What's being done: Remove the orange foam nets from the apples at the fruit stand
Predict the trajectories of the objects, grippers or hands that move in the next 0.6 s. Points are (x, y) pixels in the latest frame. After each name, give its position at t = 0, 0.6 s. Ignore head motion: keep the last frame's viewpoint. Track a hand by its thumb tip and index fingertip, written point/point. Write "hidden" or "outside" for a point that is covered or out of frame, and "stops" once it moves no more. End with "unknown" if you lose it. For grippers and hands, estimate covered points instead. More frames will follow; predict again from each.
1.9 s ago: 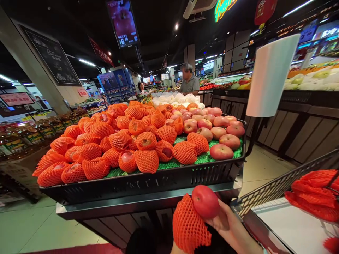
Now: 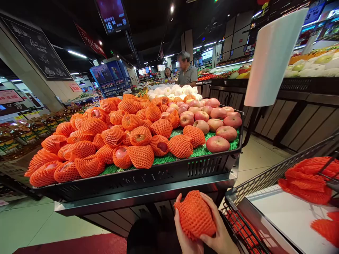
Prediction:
left hand: (176, 208)/(179, 196) (180, 206)/(188, 199)
right hand: (203, 235)/(200, 196) (211, 210)/(206, 202)

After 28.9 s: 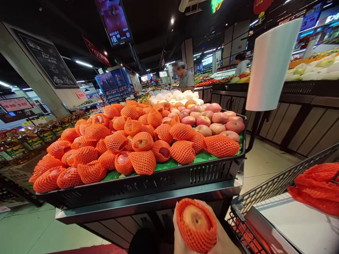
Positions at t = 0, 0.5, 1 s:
orange foam net: (196, 226) (204, 229) hidden
red-yellow apple: (196, 222) (205, 228) hidden
right hand: outside/(193, 201) (212, 219)/(196, 204) (222, 200)/(206, 185)

